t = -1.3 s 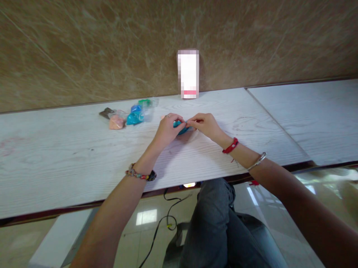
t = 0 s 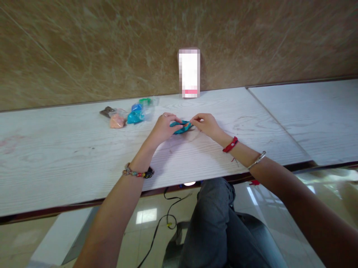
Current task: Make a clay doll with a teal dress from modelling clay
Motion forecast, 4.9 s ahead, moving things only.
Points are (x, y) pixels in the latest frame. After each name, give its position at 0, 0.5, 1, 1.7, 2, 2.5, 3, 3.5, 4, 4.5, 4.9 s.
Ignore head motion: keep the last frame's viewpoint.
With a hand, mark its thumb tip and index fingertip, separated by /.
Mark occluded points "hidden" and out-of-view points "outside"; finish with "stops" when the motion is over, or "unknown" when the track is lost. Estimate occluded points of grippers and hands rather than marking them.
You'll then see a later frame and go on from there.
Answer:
left hand: (181, 126)/(182, 124) (178, 127)/(176, 129) (176, 126)/(176, 126) (175, 129)/(173, 128) (174, 129)/(172, 128) (178, 124)/(178, 121) (185, 133)/(181, 119) (149, 113)/(152, 112) (131, 112)/(138, 111) (114, 115)/(119, 111) (136, 116)/(135, 112)
right hand: (189, 121)/(190, 125) (193, 122)/(192, 125) (193, 122)/(192, 125) (192, 123)/(191, 126) (192, 123)/(191, 124) (191, 123)/(192, 123) (193, 124)/(189, 126) (201, 114)/(198, 113) (185, 108)/(182, 111) (147, 106)/(145, 110) (142, 113)/(140, 115)

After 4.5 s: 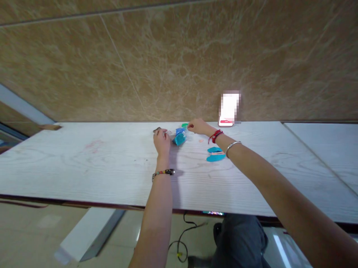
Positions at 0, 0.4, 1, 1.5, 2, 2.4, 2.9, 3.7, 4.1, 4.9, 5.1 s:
small piece of teal clay: hidden hidden hidden hidden hidden hidden hidden (186, 135) (234, 119) (248, 146) (245, 153)
left hand: (165, 134)/(169, 131) (180, 136)/(180, 133) (178, 136)/(178, 133) (176, 135)/(177, 133) (177, 135)/(178, 134) (176, 135)/(177, 132) (176, 135)/(177, 130) (176, 135)/(179, 131) (174, 133)/(177, 130) (222, 151)/(223, 144) (227, 148)/(231, 145)
right hand: (191, 130)/(188, 133) (186, 135)/(183, 136) (183, 139)/(185, 137) (182, 138)/(185, 138) (180, 140)/(185, 139) (179, 138)/(182, 138) (178, 137)/(184, 136) (186, 134)/(191, 136) (232, 117)/(235, 121) (248, 145)/(245, 144) (246, 152)/(242, 153)

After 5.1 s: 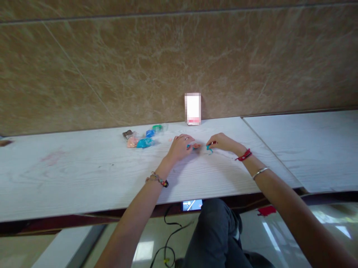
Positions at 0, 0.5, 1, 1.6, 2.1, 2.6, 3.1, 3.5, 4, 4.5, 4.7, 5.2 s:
small piece of teal clay: (209, 148) (208, 148) (209, 147) (210, 144) (211, 145) (213, 145) (214, 143) (216, 144) (219, 146) stops
left hand: (192, 145)/(196, 142) (197, 146)/(195, 142) (198, 152)/(196, 145) (189, 142)/(189, 140) (200, 146)/(201, 145) (199, 145)/(200, 145) (189, 138)/(193, 136) (186, 136)/(190, 135) stops
right hand: (209, 147)/(206, 148) (209, 149)/(206, 148) (207, 147)/(203, 147) (210, 144)/(207, 146) (211, 144)/(207, 146) (213, 148)/(206, 145) (214, 145)/(208, 144) (216, 147)/(208, 145) (217, 148)/(208, 144) (222, 145)/(212, 142) (220, 146)/(211, 142) (220, 144)/(216, 143)

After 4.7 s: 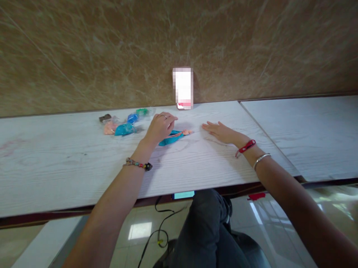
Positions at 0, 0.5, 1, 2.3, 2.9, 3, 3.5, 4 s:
small piece of teal clay: (214, 130) (212, 131) hidden hidden hidden (210, 133) (209, 132) (202, 135)
right hand: (213, 133)/(203, 129) (213, 131)/(209, 130) (204, 134)/(200, 135) (209, 134)/(200, 134) (209, 134)/(200, 132) (209, 135)/(200, 133) (209, 134)/(202, 131) (202, 137)/(197, 135)

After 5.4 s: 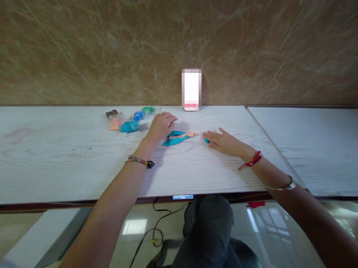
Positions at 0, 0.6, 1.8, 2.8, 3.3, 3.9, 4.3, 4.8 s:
small piece of teal clay: (207, 141) (201, 142) (200, 146) (203, 145) (205, 145) (202, 145) (201, 145) (201, 148)
right hand: (206, 148)/(197, 142) (202, 143)/(197, 143) (202, 155)/(197, 146) (197, 152)/(192, 143) (203, 148)/(198, 138) (207, 152)/(202, 144) (203, 155)/(199, 145) (205, 156)/(198, 147)

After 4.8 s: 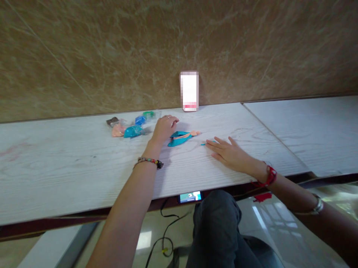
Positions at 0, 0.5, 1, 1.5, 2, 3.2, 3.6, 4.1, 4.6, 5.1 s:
small piece of teal clay: (206, 144) (199, 142) (204, 144) (205, 143) (207, 142) (209, 141) (205, 140) (200, 138) hidden hidden
right hand: (210, 151)/(202, 144) (207, 150)/(200, 144) (206, 145)/(200, 138) (204, 148)/(197, 142) (207, 143)/(199, 137) (216, 145)/(209, 140) (212, 147)/(205, 143) (202, 143)/(196, 137) (202, 140)/(194, 138) (200, 137)/(195, 136)

